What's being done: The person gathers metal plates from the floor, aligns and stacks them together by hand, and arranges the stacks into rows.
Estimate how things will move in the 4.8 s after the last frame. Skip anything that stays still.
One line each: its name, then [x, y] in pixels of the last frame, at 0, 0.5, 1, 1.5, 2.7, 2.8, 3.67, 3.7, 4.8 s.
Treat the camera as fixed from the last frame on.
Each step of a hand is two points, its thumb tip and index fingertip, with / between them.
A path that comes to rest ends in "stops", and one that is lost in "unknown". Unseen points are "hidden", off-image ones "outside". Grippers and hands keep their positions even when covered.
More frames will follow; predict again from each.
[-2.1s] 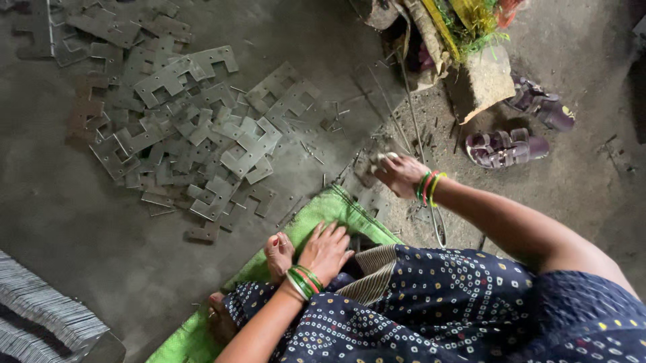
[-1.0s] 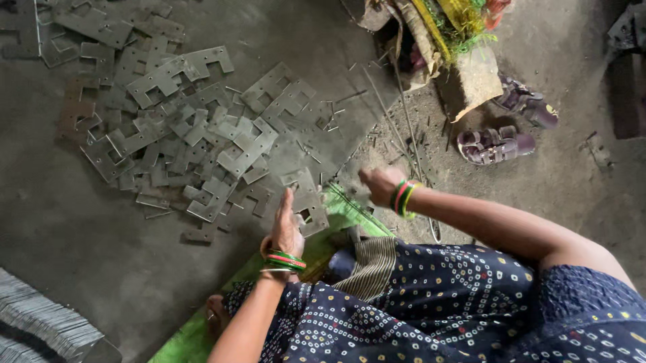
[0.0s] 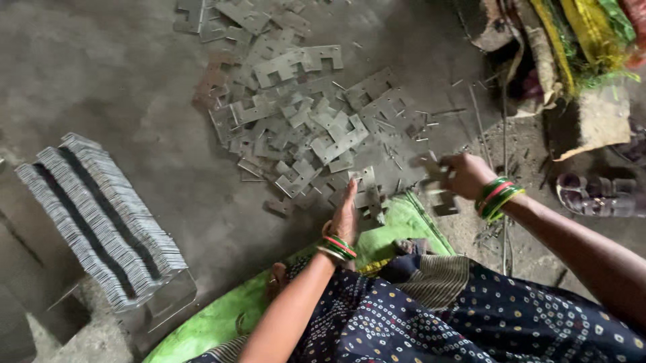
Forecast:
stack of notched metal plates: [365, 194] [295, 160] [283, 164] [274, 173] [259, 175] [266, 175] [276, 175] [275, 176] [269, 178]
left hand: [355, 199]/[355, 175] [281, 163]/[274, 148] [260, 162]/[263, 148] [255, 158]/[281, 149] [229, 158]/[255, 154] [228, 158]/[261, 152] [242, 156]/[264, 152] [243, 157]/[265, 153] [231, 163]/[267, 153]
right hand: [434, 182]/[437, 166] [346, 150]/[338, 140] [347, 141]/[336, 130] [344, 139]/[343, 121] [314, 146]/[305, 140] [316, 148]/[306, 134] [323, 154]/[309, 141] [329, 151]/[315, 133] [285, 116]/[271, 91]

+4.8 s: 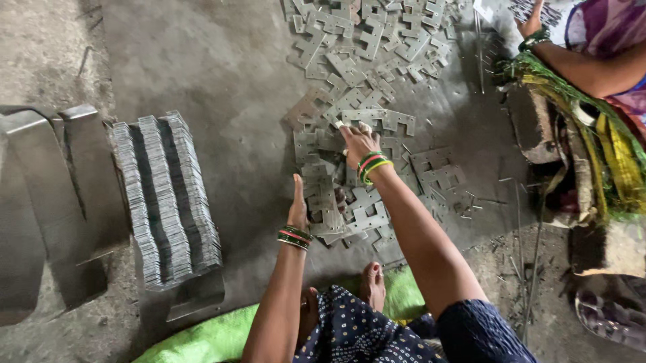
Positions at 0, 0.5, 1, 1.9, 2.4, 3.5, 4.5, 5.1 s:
stack of notched metal plates: [322, 200] [320, 197] [319, 194] [315, 193] [306, 190] [312, 193] stops
left hand: [295, 176]/[325, 177] [290, 176]/[309, 174] [289, 173]/[308, 175] [274, 178]/[302, 168] [258, 173]/[288, 168] [274, 167]/[317, 168] [303, 178]/[310, 173] [302, 174]/[316, 173]
right hand: [347, 151]/[342, 127] [356, 151]/[333, 136] [376, 172]/[391, 164] [351, 216]/[348, 177] [364, 192]/[353, 177] [380, 165]/[388, 148] [353, 153]/[359, 143] [368, 229]/[357, 211]

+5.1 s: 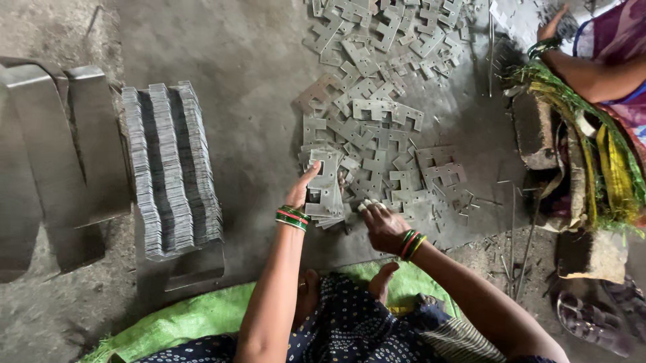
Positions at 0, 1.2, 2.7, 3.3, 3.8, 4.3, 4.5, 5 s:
stack of notched metal plates: [324, 187] [300, 181] [299, 181] [307, 182] [311, 186] [309, 193] [318, 192] [337, 217]
left hand: [314, 165]/[327, 165] [281, 159]/[300, 161] [275, 163]/[302, 162] [290, 164]/[307, 165] [296, 164]/[318, 165] [293, 173]/[314, 171] [304, 178]/[316, 172] [330, 237]/[331, 212]
right hand: [373, 227]/[364, 208] [353, 173]/[354, 162] [330, 189]/[333, 176] [364, 169]/[369, 164] [336, 220]/[343, 211] [368, 185]/[381, 190] [357, 191]/[356, 187] [334, 238]/[358, 201]

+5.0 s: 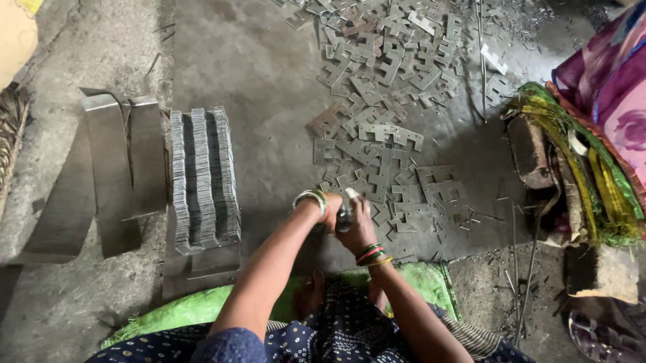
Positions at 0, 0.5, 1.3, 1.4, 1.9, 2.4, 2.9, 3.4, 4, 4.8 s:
stack of notched metal plates: [340, 212] [325, 208] [326, 214] [327, 213] [324, 210] [324, 211] [324, 211] [322, 213] [326, 214] [321, 222]
left hand: [334, 231]/[337, 210] [301, 180]/[317, 185] [278, 222]/[283, 190] [262, 218]/[264, 191] [308, 206]/[298, 207] [306, 207]/[302, 206] [306, 212]/[301, 212] [315, 210]/[298, 212] [315, 212]/[308, 204] [102, 219]/[84, 219]
right hand: [336, 228]/[356, 193] [333, 228]/[344, 192] [344, 222]/[339, 199] [346, 223]/[341, 200] [340, 225]/[338, 197] [340, 223]/[336, 193] [336, 223]/[335, 192] [334, 225]/[332, 192] [338, 226]/[335, 195] [333, 234]/[336, 204]

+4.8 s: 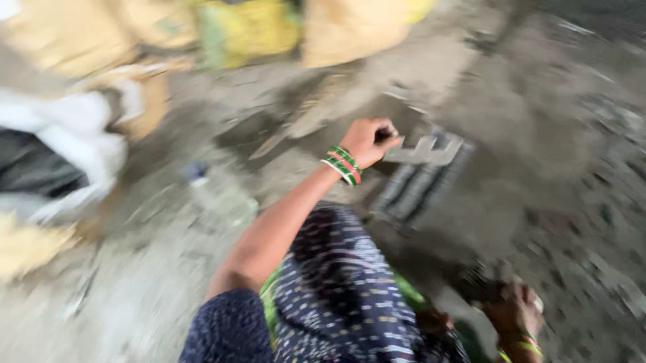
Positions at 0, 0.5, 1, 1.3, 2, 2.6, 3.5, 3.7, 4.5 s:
stack of notched metal plates: [476, 284] [501, 293] [482, 299] [485, 281] [409, 231] [408, 232] [404, 232] [397, 232] [397, 232]
left hand: [398, 144]/[391, 138] [120, 90]/[118, 99] [425, 137]/[416, 135] [442, 176]/[427, 172] [406, 193]/[391, 206] [401, 203]/[389, 209] [392, 203]/[393, 202] [399, 226]/[412, 201] [579, 327]/[567, 327]
right hand: [479, 302]/[505, 284] [489, 282]/[504, 273] [489, 309]/[501, 296] [477, 289]/[496, 290] [412, 235]/[445, 208] [409, 237]/[447, 227] [426, 247]/[439, 223] [456, 257]/[476, 239] outside

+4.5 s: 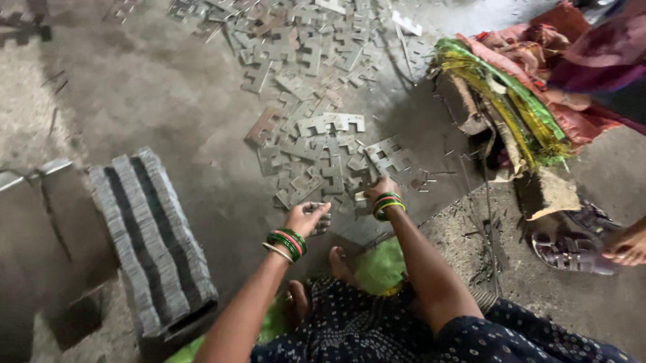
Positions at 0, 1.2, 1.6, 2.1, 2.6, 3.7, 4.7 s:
stack of notched metal plates: [363, 197] [329, 197] [321, 192] [323, 193] [315, 190] [300, 187] [304, 195]
left hand: [327, 205]/[325, 210] [317, 179]/[320, 180] [319, 184]/[323, 177] [316, 182]/[319, 178] [316, 188]/[315, 174] [299, 169]/[300, 168] [296, 172]/[303, 179]
right hand: [365, 193]/[376, 185] [384, 169]/[381, 164] [411, 172]/[407, 166] [375, 184]/[368, 177] [387, 171]/[381, 167] [358, 178]/[365, 163] [375, 175]/[360, 163]

